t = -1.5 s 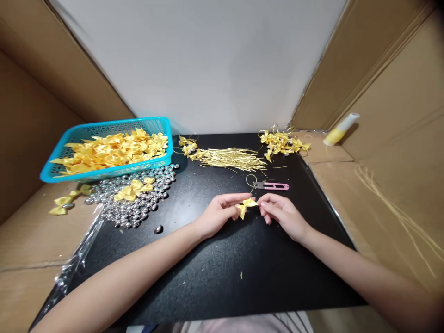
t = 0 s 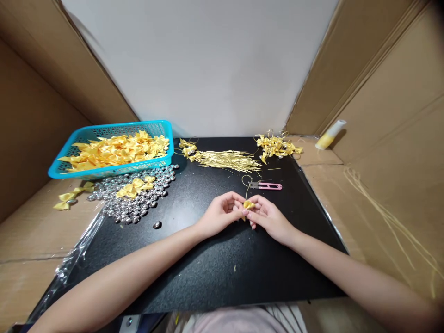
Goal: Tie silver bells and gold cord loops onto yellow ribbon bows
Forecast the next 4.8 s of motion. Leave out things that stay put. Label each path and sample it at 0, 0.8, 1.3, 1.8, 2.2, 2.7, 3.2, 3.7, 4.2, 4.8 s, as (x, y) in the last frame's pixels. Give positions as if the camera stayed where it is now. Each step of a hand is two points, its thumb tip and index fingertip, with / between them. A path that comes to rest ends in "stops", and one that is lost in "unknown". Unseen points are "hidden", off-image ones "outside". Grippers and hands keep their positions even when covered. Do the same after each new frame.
yellow ribbon bow: (248, 205) (240, 198) (238, 204) (235, 202) (237, 207) (240, 211) (240, 213) (239, 214) (233, 202) (234, 197)
silver bell: hidden hidden (242, 207) (243, 204) (246, 209) (249, 218) (250, 220) (251, 220) (255, 211) (260, 200)
pink thread snips: (266, 186) (267, 184) (271, 185) (262, 203) (258, 206) (257, 210) (258, 212) (255, 210) (261, 256) (271, 186)
left hand: (251, 213)/(245, 208) (244, 197)/(238, 203) (243, 206)/(248, 205) (244, 209)/(248, 196) (246, 214)/(254, 200) (248, 217)/(258, 205) (248, 219)/(260, 208) (249, 220)/(256, 209) (240, 206)/(243, 198) (235, 200)/(241, 191)
right hand: (244, 212)/(248, 207) (265, 185)/(267, 184) (272, 187)/(268, 188) (260, 206)/(262, 205) (255, 211)/(259, 206) (257, 216)/(259, 207) (257, 218)/(260, 210) (253, 213)/(258, 210) (254, 268)/(258, 245) (272, 191)/(273, 188)

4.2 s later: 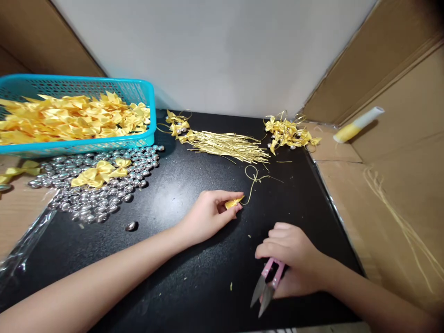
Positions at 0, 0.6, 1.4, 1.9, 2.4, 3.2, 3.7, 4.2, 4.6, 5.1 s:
yellow ribbon bow: (233, 203) (236, 198) (234, 181) (237, 211) (240, 207) (220, 212) stops
silver bell: (262, 217) (267, 204) stops
gold cord: (253, 179) (254, 179) (252, 177) (247, 189) (255, 185) (259, 186) (252, 176) (202, 133) (201, 138) (238, 185)
pink thread snips: (268, 282) (281, 185) (281, 186) hidden hidden hidden hidden (273, 185) stops
left hand: (243, 209)/(246, 196) (237, 201)/(244, 188) (225, 186)/(227, 187) (238, 215)/(227, 211) (232, 212)/(228, 222) (215, 207)/(215, 212) (231, 176)/(228, 197) (114, 82)/(99, 136) (97, 71)/(91, 98) (213, 168)/(230, 164)
right hand: (258, 295)/(263, 261) (281, 190)/(282, 186) (280, 188)/(279, 179) (249, 176)/(259, 195) (260, 166)/(268, 189) (262, 172)/(266, 186) (257, 173)/(260, 185) (272, 155)/(272, 167) (268, 164)/(269, 173) (258, 158)/(246, 146)

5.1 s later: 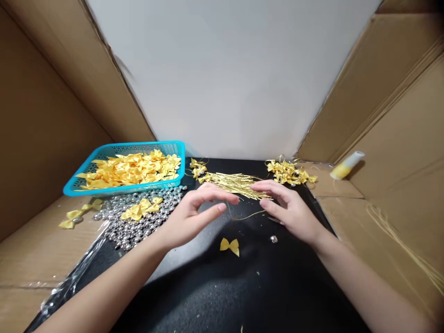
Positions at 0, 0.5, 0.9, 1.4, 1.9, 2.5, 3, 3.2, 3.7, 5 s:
gold cord: (244, 218) (254, 219) (245, 177) (244, 217) (241, 216) (242, 203) (244, 205) (244, 204) (237, 200) (239, 197)
left hand: (227, 206)/(238, 203) (247, 185)/(244, 188) (238, 165)/(245, 179) (251, 190)/(248, 194) (245, 184)/(240, 190) (239, 177)/(236, 184) (238, 178)/(236, 188) (237, 176)/(236, 188) (234, 179)/(234, 188) (236, 186)/(234, 191)
right hand: (258, 198)/(250, 189) (240, 177)/(242, 180) (247, 171)/(246, 174) (245, 181)/(246, 187) (238, 188)/(242, 188) (240, 179)/(242, 182) (240, 181)/(244, 182) (243, 181)/(245, 185) (242, 181)/(233, 184) (236, 182)/(241, 177)

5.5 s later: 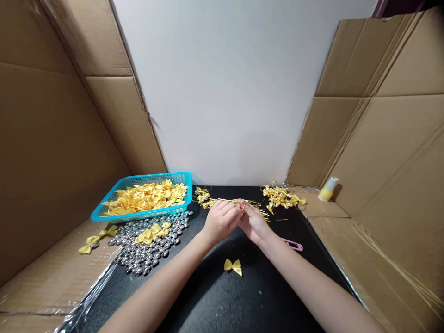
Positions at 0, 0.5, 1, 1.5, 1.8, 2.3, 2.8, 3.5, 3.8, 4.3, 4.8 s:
gold cord: (241, 210) (242, 222) (245, 229) (239, 226) (233, 198) (231, 224) (233, 224) (233, 231) (235, 230) (234, 231) (232, 232)
left hand: (241, 212)/(241, 217) (241, 208)/(241, 215) (242, 206)/(240, 217) (233, 199)/(232, 209) (222, 197)/(225, 205) (239, 196)/(248, 206) (247, 206)/(247, 212) (240, 200)/(239, 208) (237, 199)/(238, 206) (233, 200)/(237, 202) (232, 198)/(235, 201)
right hand: (242, 201)/(239, 202) (249, 205)/(242, 202) (240, 210)/(241, 206) (244, 200)/(246, 201) (252, 191)/(251, 193) (247, 197)/(248, 201) (243, 200)/(243, 201) (241, 202)/(245, 205) (240, 203)/(243, 205) (235, 206)/(231, 200) (236, 208)/(234, 195)

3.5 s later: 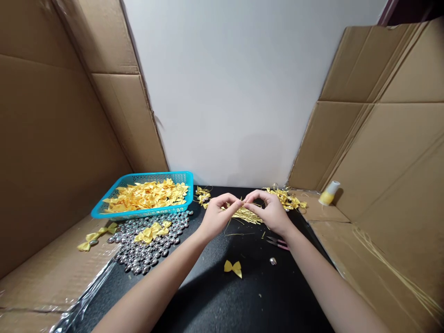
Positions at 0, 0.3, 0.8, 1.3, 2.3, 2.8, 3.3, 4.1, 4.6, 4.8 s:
left hand: (243, 201)/(241, 209) (239, 200)/(240, 207) (235, 201)/(239, 202) (235, 199)/(237, 202) (239, 202)/(239, 210) (236, 200)/(236, 208) (239, 202)/(240, 209) (242, 204)/(239, 213) (245, 209)/(242, 217) (243, 213)/(242, 219)
right hand: (243, 203)/(247, 206) (242, 204)/(245, 206) (237, 207)/(233, 201) (238, 209)/(236, 196) (244, 200)/(242, 203) (243, 199)/(241, 198) (245, 203)/(244, 205) (249, 200)/(249, 200) (248, 202)/(252, 201) (247, 203)/(253, 202)

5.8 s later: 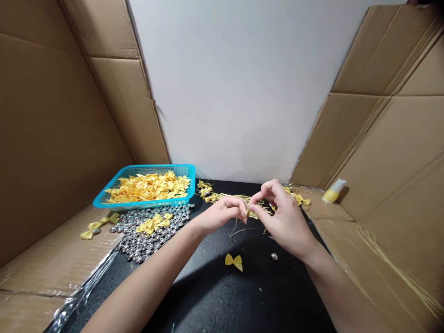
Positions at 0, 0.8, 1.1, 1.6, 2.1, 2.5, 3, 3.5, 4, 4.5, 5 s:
gold cord: (235, 227) (236, 230) (235, 229) (234, 224) (234, 223) (246, 222) (241, 230) (237, 231) (233, 228) stops
left hand: (245, 217)/(242, 221) (244, 223)/(242, 229) (241, 216)/(238, 222) (246, 204)/(243, 212) (245, 198)/(243, 207) (240, 199)/(250, 198) (257, 202)/(255, 207) (253, 198)/(253, 200) (250, 198)/(248, 202) stops
right hand: (254, 203)/(262, 200) (249, 208)/(260, 202) (250, 210)/(261, 201) (250, 203)/(250, 200) (249, 203)/(251, 208) (253, 198)/(253, 203) stops

